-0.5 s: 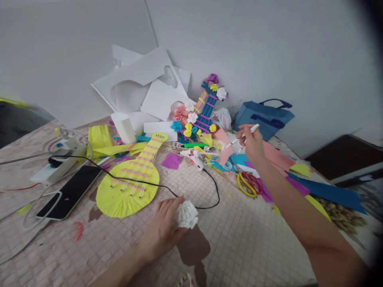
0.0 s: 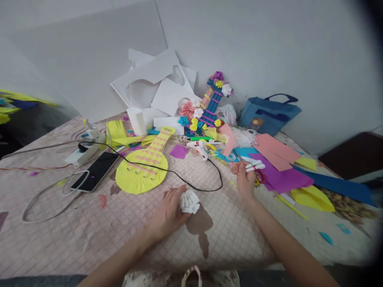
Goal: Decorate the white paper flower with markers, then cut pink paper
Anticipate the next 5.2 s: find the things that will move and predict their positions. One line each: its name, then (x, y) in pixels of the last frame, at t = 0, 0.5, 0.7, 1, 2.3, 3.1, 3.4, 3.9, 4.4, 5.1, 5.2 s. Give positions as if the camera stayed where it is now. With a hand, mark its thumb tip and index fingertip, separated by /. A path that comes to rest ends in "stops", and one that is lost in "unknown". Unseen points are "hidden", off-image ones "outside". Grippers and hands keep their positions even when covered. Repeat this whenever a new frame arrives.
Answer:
white marker with pink band: (253, 168) (208, 160) (207, 166) (209, 167) (204, 174) (204, 173) (199, 177) (200, 166) (194, 175) (191, 172) (191, 170)
white marker with teal band: (251, 164) (211, 160) (210, 166) (212, 167) (207, 175) (207, 171) (193, 168) (173, 160) (175, 160) (173, 160) (169, 158)
left hand: (184, 212)/(187, 188) (186, 205)/(187, 180) (183, 204)/(184, 181) (183, 204)/(183, 180) (180, 208)/(184, 186) (187, 181)/(186, 170) (197, 164)/(199, 169) (176, 156)/(179, 160) (186, 166)/(186, 168) (185, 165)/(183, 168) (183, 163)/(181, 167)
right hand: (237, 166)/(234, 172) (205, 171)/(202, 174) (203, 175)/(199, 179) (206, 176)/(202, 180) (202, 179)/(198, 184) (201, 178)/(195, 176) (194, 173)/(192, 184) (200, 167)/(198, 173) (198, 173)/(191, 175) (198, 172)/(193, 180) (199, 172)/(196, 178)

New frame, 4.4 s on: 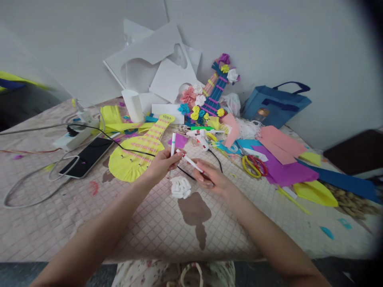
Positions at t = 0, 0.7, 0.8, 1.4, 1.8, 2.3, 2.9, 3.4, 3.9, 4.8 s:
white marker with pink band: (193, 164) (190, 161) (190, 159) (205, 161) (208, 162) (227, 153) (214, 156) (209, 168) (205, 168) (208, 162)
white marker with teal band: (173, 147) (170, 146) (166, 144) (174, 149) (193, 169) (179, 155) (173, 156) (170, 180) (172, 182) (161, 175)
left hand: (185, 154)/(184, 156) (183, 152)/(181, 156) (181, 150)/(179, 155) (188, 157)/(185, 154) (192, 171)/(186, 172) (188, 159)/(181, 175) (177, 161)/(169, 170) (174, 198)/(169, 185) (174, 199)/(176, 181) (173, 191)/(173, 171)
right hand: (197, 161)/(189, 164) (197, 161)/(191, 169) (199, 161)/(195, 168) (205, 158)/(199, 161) (206, 157)/(201, 165) (228, 145)/(225, 157) (209, 155)/(208, 155) (203, 167)/(201, 169) (201, 169)/(197, 169) (205, 161)/(201, 163)

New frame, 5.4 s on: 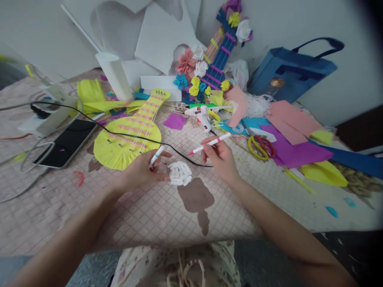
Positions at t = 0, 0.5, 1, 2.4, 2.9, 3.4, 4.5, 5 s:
white marker with pink band: (210, 143) (213, 151) (200, 165) (198, 167) (198, 166) (200, 165) stops
white marker with teal band: (156, 156) (165, 151) (174, 161) (177, 163) stops
left hand: (172, 177)/(170, 158) (172, 175)/(174, 153) (172, 185)/(178, 164) (173, 183)/(177, 168) (173, 183)/(178, 168) (173, 184)/(177, 168) (172, 183)/(177, 167) (174, 182)/(180, 165)
right hand: (205, 144)/(204, 145) (210, 153)/(202, 155) (196, 169)/(189, 167) (193, 172)/(186, 169) (192, 171)/(185, 168) (195, 169)/(187, 167) stops

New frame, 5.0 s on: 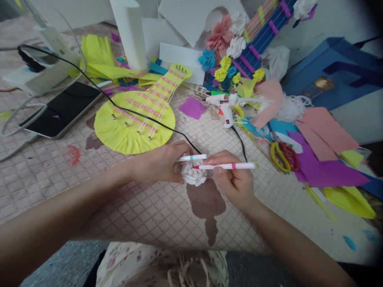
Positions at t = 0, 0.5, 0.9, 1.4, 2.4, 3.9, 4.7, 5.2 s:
white marker with pink band: (224, 167) (225, 167) (225, 171) (222, 172) (226, 170) (231, 171) (226, 172) (225, 174)
white marker with teal band: (193, 158) (193, 158) (193, 159) (193, 158) (193, 159) (188, 146) (191, 148) (192, 151)
left hand: (184, 180)/(194, 161) (185, 180)/(192, 163) (184, 179)/(192, 163) (184, 179)/(192, 163) (184, 179)/(192, 163) (185, 161)/(185, 156) (189, 159)/(185, 156) (190, 161)/(183, 159)

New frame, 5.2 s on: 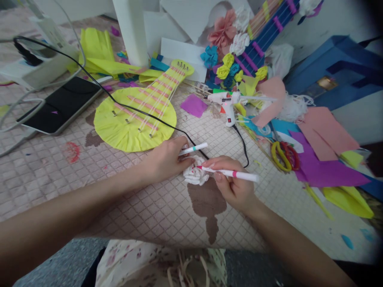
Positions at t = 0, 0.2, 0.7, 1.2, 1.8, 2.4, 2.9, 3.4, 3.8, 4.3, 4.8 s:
white marker with pink band: (228, 173) (228, 173) (231, 173) (227, 172) (230, 170) (230, 168) (233, 169) (241, 166) (240, 166) (236, 161) (229, 166)
left hand: (192, 159)/(184, 157) (191, 159)/(184, 157) (191, 160)/(184, 158) (191, 159)/(184, 158) (191, 160)/(185, 158) (190, 160)/(184, 158) (190, 160)/(185, 158) (190, 160)/(185, 158) (186, 160)/(185, 155) (183, 167)/(184, 158) (184, 165)/(185, 158)
right hand: (215, 175)/(211, 169) (214, 176)/(210, 169) (218, 176)/(214, 170) (214, 174)/(210, 168) (217, 173)/(214, 166) (217, 171)/(213, 167) (219, 171)/(215, 166) (228, 167)/(224, 164) (227, 168)/(222, 163) (226, 162)/(221, 159) (217, 169)/(212, 164)

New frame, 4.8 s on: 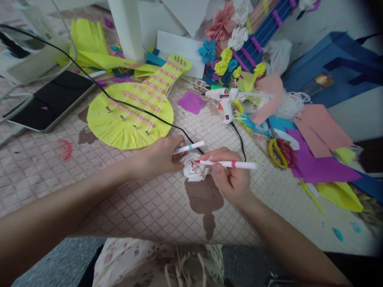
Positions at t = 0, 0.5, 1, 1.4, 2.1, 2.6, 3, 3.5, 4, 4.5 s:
white marker with pink band: (226, 163) (227, 164) (227, 163) (225, 163) (226, 164) (224, 168) (223, 171) (233, 171) (236, 162) (235, 164)
right hand: (214, 167)/(209, 162) (214, 166)/(209, 161) (214, 167)/(209, 162) (214, 165)/(209, 161) (214, 168)/(208, 163) (211, 172)/(206, 168) (210, 175)/(205, 171) (218, 172)/(213, 170) (222, 163)/(218, 161) (222, 164)/(218, 161)

